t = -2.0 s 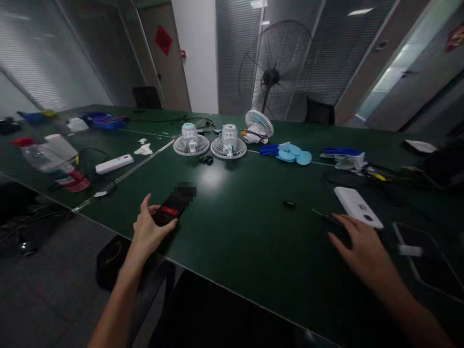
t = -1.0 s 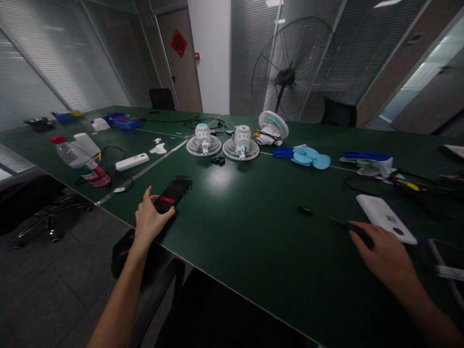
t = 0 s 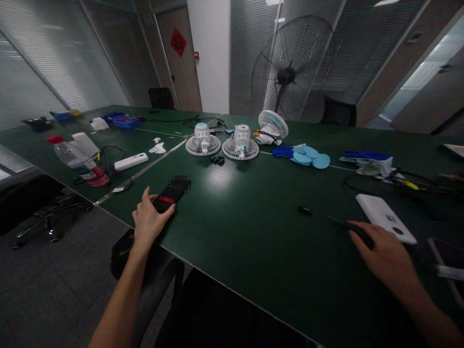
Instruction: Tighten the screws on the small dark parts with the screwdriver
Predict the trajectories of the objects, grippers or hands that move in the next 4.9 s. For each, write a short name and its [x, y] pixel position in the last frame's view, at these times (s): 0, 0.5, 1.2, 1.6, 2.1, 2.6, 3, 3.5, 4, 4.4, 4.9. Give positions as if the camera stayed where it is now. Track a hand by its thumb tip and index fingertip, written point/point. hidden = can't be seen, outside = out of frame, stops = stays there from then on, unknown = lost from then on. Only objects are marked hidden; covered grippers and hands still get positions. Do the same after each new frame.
black smartphone: [170, 195] [146, 202] [151, 196] stops
dark green-handled screwdriver: [350, 227] [352, 228] [331, 217] [315, 237] [318, 248] [316, 247] [312, 246] [322, 240] [329, 232] stops
small black plastic housing: [305, 210] [305, 210] [301, 213] [282, 234] [288, 237] [288, 238] [287, 238] [288, 237] [287, 239] [284, 237] [283, 234]
tiny green circuit board: [307, 210] [303, 212] [299, 215] [281, 239] [286, 242] hidden hidden hidden hidden [279, 240] [282, 236]
left hand: [174, 204]/[149, 187] [150, 208]/[120, 192] [308, 218]/[307, 215] [287, 240]/[292, 229] [285, 236]/[292, 236] [285, 237]/[294, 235] [285, 238]/[291, 236] [286, 235]/[293, 233] [287, 236]/[294, 237] [289, 241]/[291, 236] [292, 241]/[289, 231]
right hand: [352, 234]/[351, 224] [352, 234]/[349, 224] [330, 220]/[326, 214] [314, 240]/[307, 232] [319, 251]/[310, 243] [317, 251]/[307, 242] [313, 250]/[304, 241] [320, 245]/[314, 234] [326, 234]/[322, 226] stops

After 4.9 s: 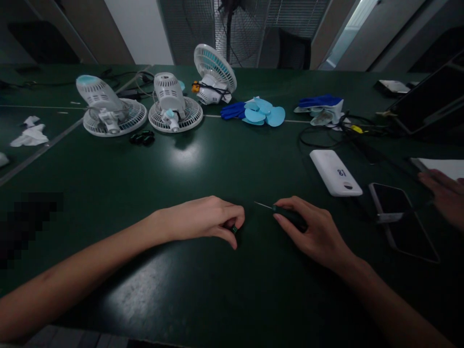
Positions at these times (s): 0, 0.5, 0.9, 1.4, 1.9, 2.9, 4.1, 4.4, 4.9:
small black plastic housing: [233, 229] [237, 231] [237, 231] [206, 217] [111, 170] [91, 175] stops
tiny green circuit board: [234, 228] [190, 201] [189, 207] hidden hidden hidden hidden hidden hidden
left hand: [238, 249]/[236, 232] [194, 210]/[188, 203] [193, 205]/[188, 193] [208, 225]/[212, 216] [113, 177]/[116, 169] [96, 156]/[93, 144] [77, 172]/[74, 162] [88, 177]/[92, 170] [89, 176]/[93, 170]

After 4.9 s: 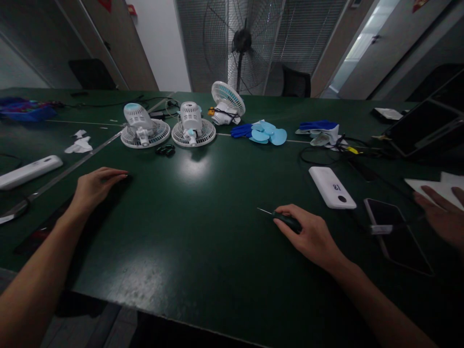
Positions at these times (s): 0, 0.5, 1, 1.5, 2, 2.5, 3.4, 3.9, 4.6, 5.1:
dark green-handled screwdriver: [282, 217] [282, 218] [282, 218] [282, 218] [282, 218] [281, 231] [279, 237] [275, 237] [272, 235] [277, 233]
small black plastic housing: [127, 177] [132, 178] [133, 177] [134, 176] [133, 177] [251, 230] [250, 235] [248, 235] [237, 233] [243, 231]
left hand: [125, 178]/[127, 174] [130, 180]/[127, 175] [132, 179]/[128, 174] [132, 179]/[129, 174] [133, 180]/[129, 175] [247, 241]/[255, 239] [243, 243]/[255, 237] [243, 241]/[254, 237] [245, 238]/[252, 230] [246, 234]/[249, 234]
right hand: [279, 222]/[276, 214] [280, 223]/[275, 213] [280, 223]/[276, 214] [279, 222]/[275, 214] [280, 222]/[276, 214] [281, 234]/[275, 227] [280, 243]/[271, 235] [275, 243]/[266, 234] [271, 240]/[264, 231] [274, 238]/[269, 229]

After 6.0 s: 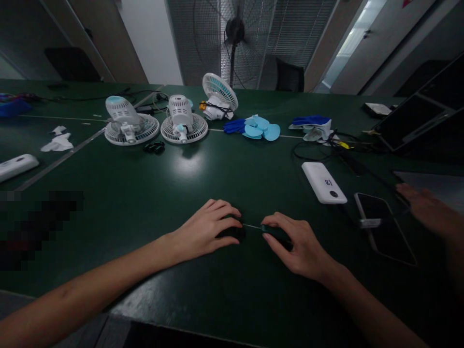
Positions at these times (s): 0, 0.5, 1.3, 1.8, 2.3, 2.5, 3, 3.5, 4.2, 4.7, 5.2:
small black plastic housing: [233, 230] [127, 177] [115, 176] [115, 176] [115, 176] [114, 175] [114, 174] [113, 174] [109, 171] stops
tiny green circuit board: [226, 215] [224, 215] [224, 214] [114, 161] [111, 167] [117, 170] hidden hidden hidden hidden hidden
left hand: [237, 244]/[243, 229] [130, 181]/[125, 180] [224, 215]/[227, 216] [115, 165]/[113, 161] [112, 172]/[108, 166] [118, 174]/[114, 167] [117, 174]/[111, 167] [114, 175]/[108, 169] [111, 173]/[107, 168] [112, 171]/[101, 165] [110, 173]/[104, 172]

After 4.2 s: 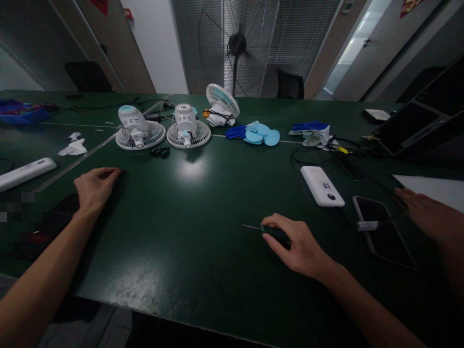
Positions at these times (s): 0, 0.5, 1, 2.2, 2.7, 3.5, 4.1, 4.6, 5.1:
small black plastic housing: [120, 173] [119, 173] [118, 173] [234, 229] [235, 229] [235, 227] [183, 189] [199, 200] [241, 223]
left hand: [121, 175]/[117, 171] [122, 173]/[112, 167] [120, 175]/[114, 174] [229, 236]/[238, 230] [229, 236]/[239, 230] [229, 234]/[234, 232] [178, 195]/[179, 190] [191, 206]/[194, 202] [233, 221]/[235, 219]
right hand: [267, 237]/[262, 229] [267, 237]/[262, 229] [267, 237]/[262, 230] [262, 241]/[255, 232] [260, 240]/[254, 231] [261, 236]/[255, 226] [265, 230]/[260, 221] [265, 230]/[260, 221] [268, 226]/[263, 218]

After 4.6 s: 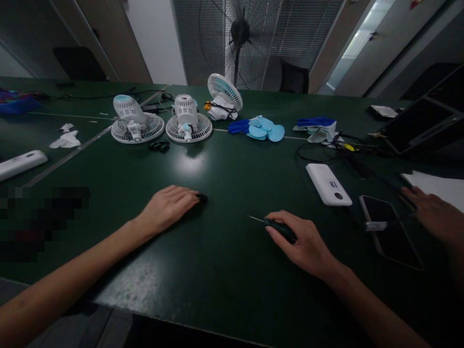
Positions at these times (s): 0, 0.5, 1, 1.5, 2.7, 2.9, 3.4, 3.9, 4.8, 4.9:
small black plastic housing: [202, 198] [247, 223] [246, 224] [137, 161] [127, 170] stops
tiny green circuit board: hidden hidden [232, 208] [232, 208] [228, 199] [220, 196] [121, 160] hidden hidden hidden
left hand: [193, 204]/[196, 200] [239, 221]/[240, 218] [234, 216]/[240, 204] [142, 168]/[139, 162] [226, 196]/[229, 196] [216, 196]/[221, 193] [123, 168]/[123, 159] [124, 170]/[124, 163] [123, 171]/[126, 165] [123, 172]/[127, 166]

